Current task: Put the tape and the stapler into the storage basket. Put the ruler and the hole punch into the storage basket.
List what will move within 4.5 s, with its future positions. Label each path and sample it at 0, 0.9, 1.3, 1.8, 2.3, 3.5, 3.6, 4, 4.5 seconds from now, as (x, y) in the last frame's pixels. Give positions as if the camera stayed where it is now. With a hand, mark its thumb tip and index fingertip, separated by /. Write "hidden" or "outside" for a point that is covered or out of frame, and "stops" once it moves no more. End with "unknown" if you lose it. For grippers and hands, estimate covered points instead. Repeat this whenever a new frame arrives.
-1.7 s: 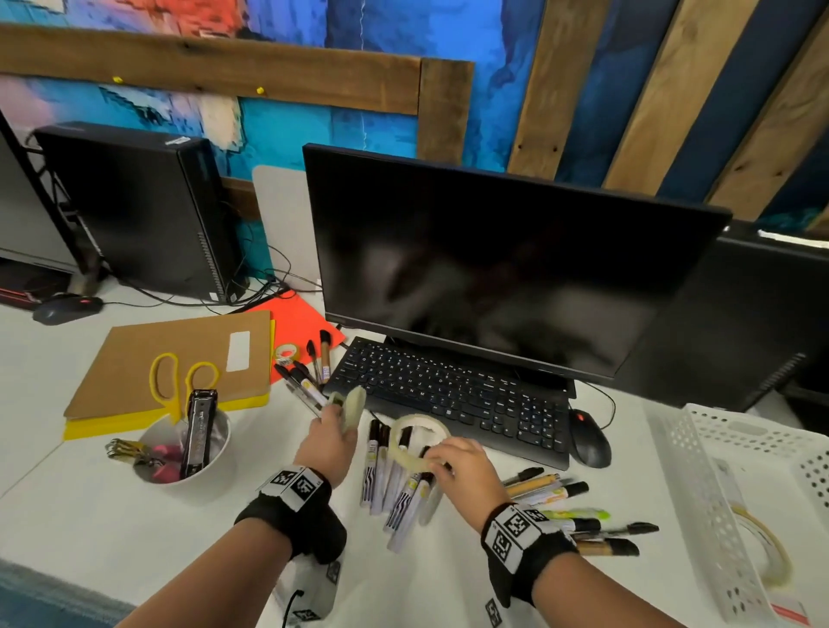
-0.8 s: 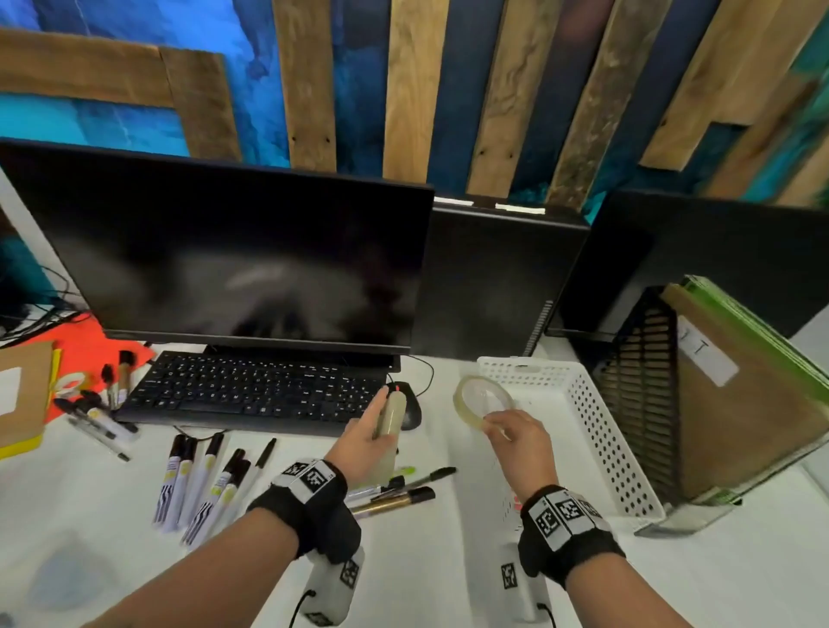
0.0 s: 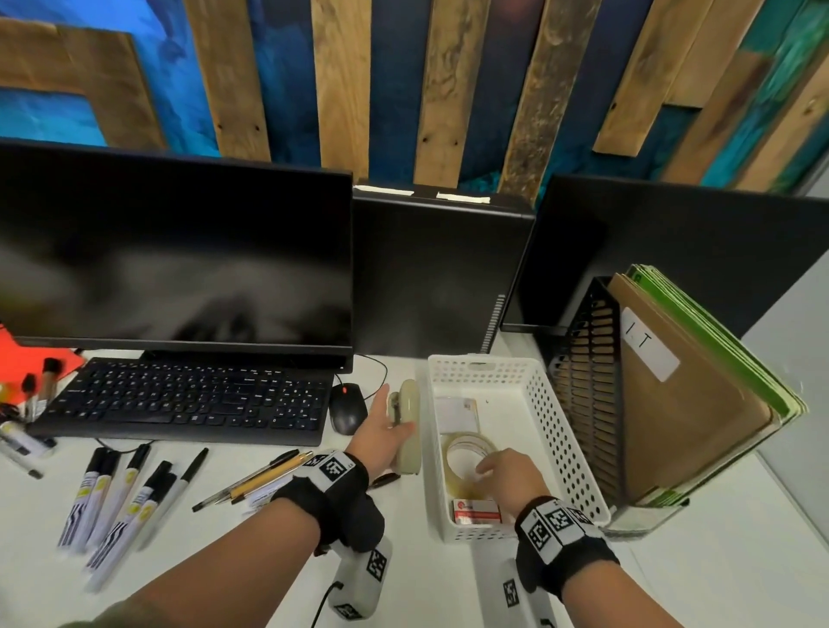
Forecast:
beige stapler: (408, 426) (523, 466) (511, 480) stops
clear plastic geometry set case: outside outside outside outside outside outside outside (33, 532) (47, 514)
left hand: (414, 422)/(387, 381) (444, 470)/(451, 434) (446, 476)/(450, 436) (444, 472)/(446, 428) (324, 444)/(326, 439) (12, 558)/outside (12, 544)/outside (26, 510)/outside outside
right hand: (480, 472)/(475, 469) (525, 470)/(522, 466) (526, 481)/(517, 492) (527, 465)/(527, 462) (393, 430)/(381, 436) (68, 565)/(61, 562) (36, 565)/(41, 556) (14, 570)/(2, 542) (29, 553)/(14, 526)

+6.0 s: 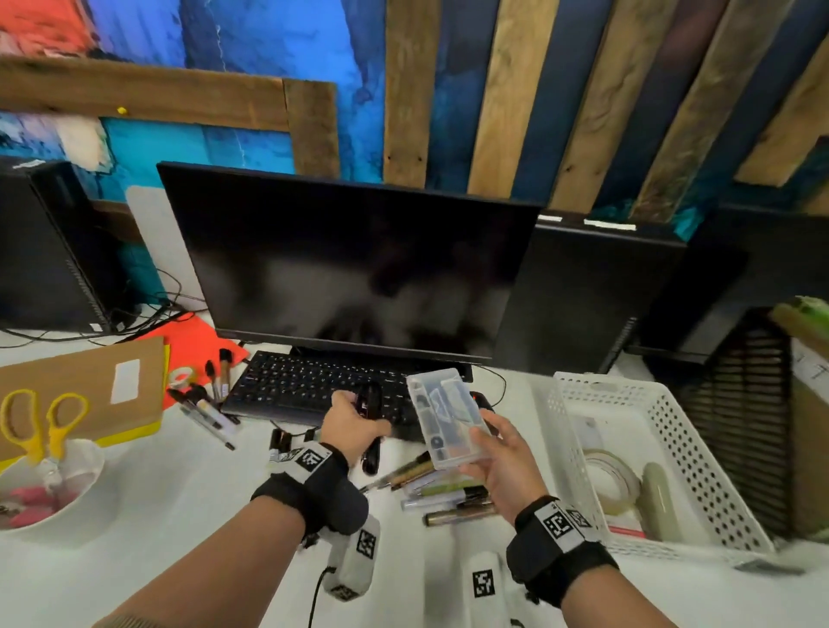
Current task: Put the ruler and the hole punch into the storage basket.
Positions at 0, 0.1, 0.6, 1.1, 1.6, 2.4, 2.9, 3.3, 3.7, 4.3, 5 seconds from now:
clear plastic geometry set case: (447, 417) (490, 414) (654, 420) (676, 437) (701, 440) (717, 459) hidden hidden hidden hidden hidden
black stapler: (370, 425) (404, 421) (530, 443) (582, 445) (595, 445) (618, 462) (637, 465) (690, 458) (687, 503) (692, 512) (687, 504)
left hand: (396, 428)/(361, 406) (427, 424)/(394, 409) (541, 426)/(535, 431) (593, 425)/(586, 433) (600, 424)/(580, 403) (625, 445)/(601, 412) (637, 447)/(620, 420) (612, 433)/(611, 416) (598, 460)/(578, 422) (596, 462)/(576, 422) (493, 451)/(496, 452)
right hand: (471, 431)/(470, 413) (507, 428)/(509, 410) (668, 430)/(668, 421) (694, 423)/(682, 430) (710, 463)/(682, 441) (724, 502)/(717, 491) (636, 465)/(623, 460) (679, 461)/(673, 449) (680, 500)/(681, 505) (683, 480)/(676, 477) (558, 458)/(551, 464)

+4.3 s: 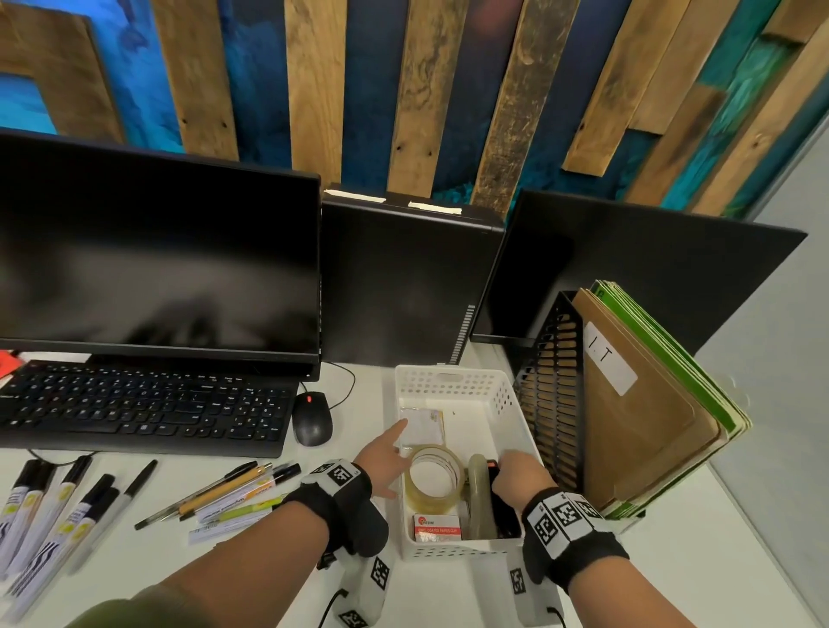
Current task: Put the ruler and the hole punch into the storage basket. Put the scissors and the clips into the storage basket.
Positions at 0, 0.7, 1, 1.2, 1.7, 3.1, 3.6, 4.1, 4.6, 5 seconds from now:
yellow-handled scissors: hidden outside outside outside outside outside outside (162, 403) (428, 389) (487, 397)
pink-handled hole punch: hidden hidden outside outside outside outside outside outside (255, 448) (338, 441)
left hand: (415, 460)/(405, 418) (297, 461)/(306, 461) (182, 484)/(195, 482) (61, 518)/(75, 518) outside outside outside outside/(2, 428) (266, 397)/(267, 407) (337, 420)/(345, 409)
right hand: (499, 469)/(498, 466) (363, 463)/(346, 473) (267, 478)/(255, 490) (188, 498)/(169, 514) outside outside outside (168, 387)/(198, 360) (449, 370)/(451, 366) (503, 392)/(538, 376)

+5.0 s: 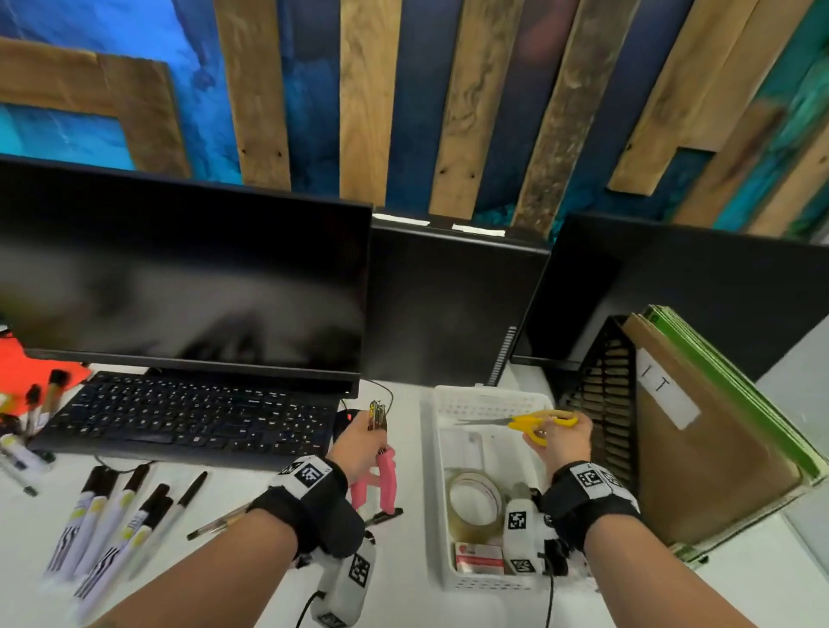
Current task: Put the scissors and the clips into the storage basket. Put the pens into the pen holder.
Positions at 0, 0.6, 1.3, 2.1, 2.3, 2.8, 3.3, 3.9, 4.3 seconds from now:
yellow-handled scissors: (528, 422) (504, 427) (514, 428) stops
pink-handled hole punch: (381, 464) (399, 453) (456, 444) (481, 447) (481, 445) (483, 453) stops
left hand: (380, 442)/(387, 431) (399, 430)/(399, 421) (444, 414)/(447, 419) (444, 472)/(440, 429) (444, 473)/(440, 429) (445, 475)/(440, 433) (428, 457)/(430, 444) (284, 489)/(290, 477) (115, 512)/(125, 503)
right hand: (547, 418)/(583, 402) (517, 421)/(521, 425) (460, 442)/(452, 445) (478, 432)/(485, 433) (499, 419)/(500, 414) (479, 452)/(490, 440) (476, 426)/(469, 427) (342, 464)/(333, 477) (204, 498)/(189, 512)

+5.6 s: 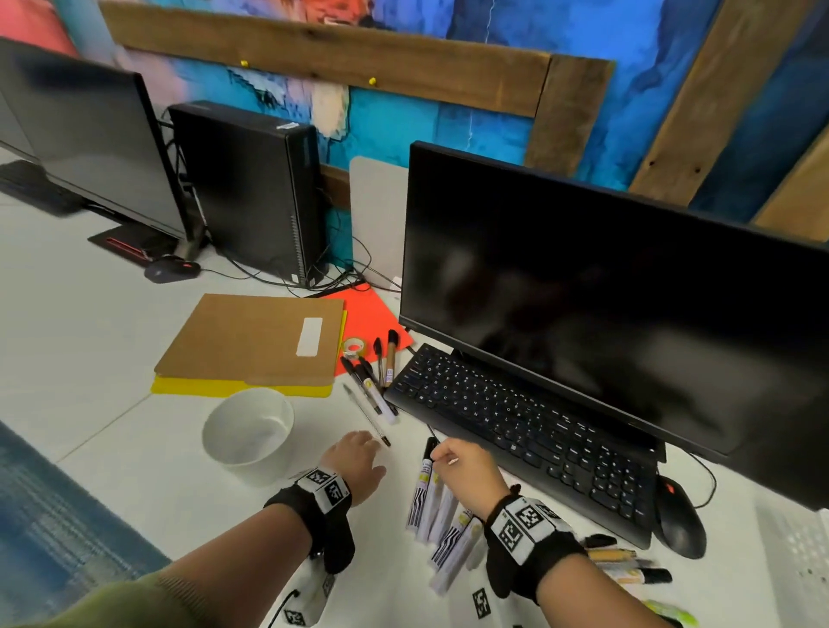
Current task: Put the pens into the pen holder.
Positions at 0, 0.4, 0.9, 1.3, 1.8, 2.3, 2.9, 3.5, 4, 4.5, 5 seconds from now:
white round pen holder: (250, 435) (250, 435) (250, 435) (250, 435) (250, 435) (250, 435) (253, 433) (282, 423) (297, 418) stops
thin clear pen: (367, 414) (352, 406) (358, 413) (357, 385) (286, 363) (260, 397) (248, 397) (270, 395) (288, 389) (292, 378) (291, 375)
white marker with black cap: (376, 394) (377, 396) (385, 410) (392, 421) (349, 381) (298, 403) (273, 412) (290, 417) (305, 410) stops
black-capped ballpoint pen: (359, 383) (359, 383) (359, 383) (359, 383) (359, 383) (359, 383) (343, 369) (339, 389) (287, 327) (235, 346) (176, 345)
left hand: (383, 460)/(378, 435) (378, 451)/(377, 451) (340, 454)/(351, 435) (349, 427)/(361, 399) (281, 363)/(273, 331) (261, 382)/(263, 382) (251, 405)/(271, 385) (268, 381)/(279, 380) (285, 374)/(296, 375) (296, 369)/(304, 374) (299, 373)/(304, 370)
right hand: (443, 458)/(431, 457) (393, 432)/(389, 408) (396, 423)/(394, 417) (392, 428)/(404, 420) (319, 395)/(351, 335) (280, 396)/(286, 388) (338, 394)/(341, 384) (366, 411)/(368, 402) (322, 360)/(323, 358) (311, 393)/(319, 386) (368, 391)/(370, 374)

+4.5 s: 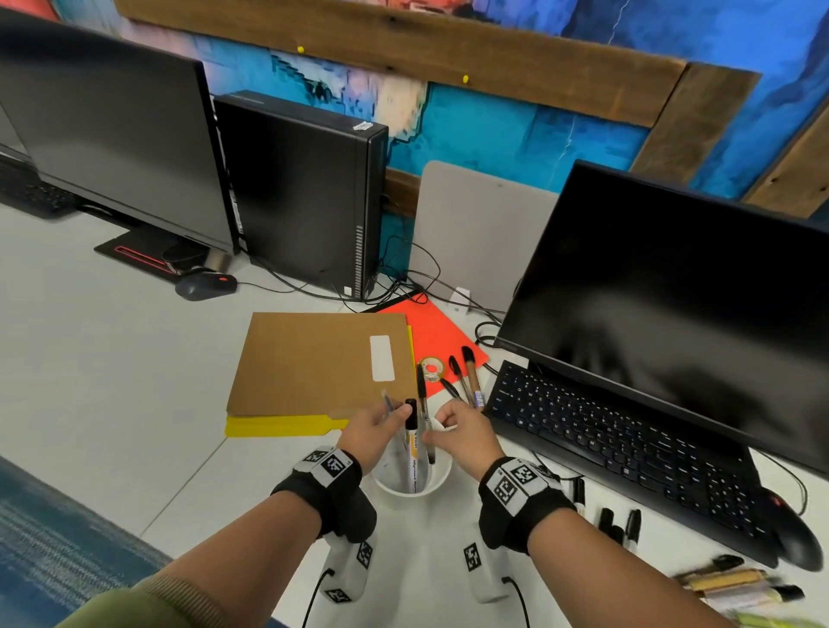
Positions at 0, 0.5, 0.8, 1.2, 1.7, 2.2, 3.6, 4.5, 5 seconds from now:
black-capped ballpoint pen: (425, 412) (424, 436) (424, 436) (424, 436) (424, 436) (424, 436) (424, 436) hidden hidden
black-capped ballpoint pen: (452, 391) (458, 397) (453, 391) (460, 433) (461, 382) (426, 419) (418, 435) hidden hidden
brown marker with black cap: (473, 375) (473, 375) (473, 375) (473, 375) (473, 375) (473, 375) (460, 424) (424, 443) (424, 443)
black-capped ballpoint pen: (461, 381) (461, 381) (461, 381) (461, 381) (461, 381) (461, 381) (461, 381) (461, 381) (442, 380)
right hand: (425, 432)/(439, 425) (471, 421)/(464, 400) (470, 413)/(461, 404) (466, 423)/(468, 424) (458, 368)/(475, 328) (428, 397)/(425, 382) (465, 440)/(468, 445) (440, 428)/(444, 416) (438, 412)/(429, 405)

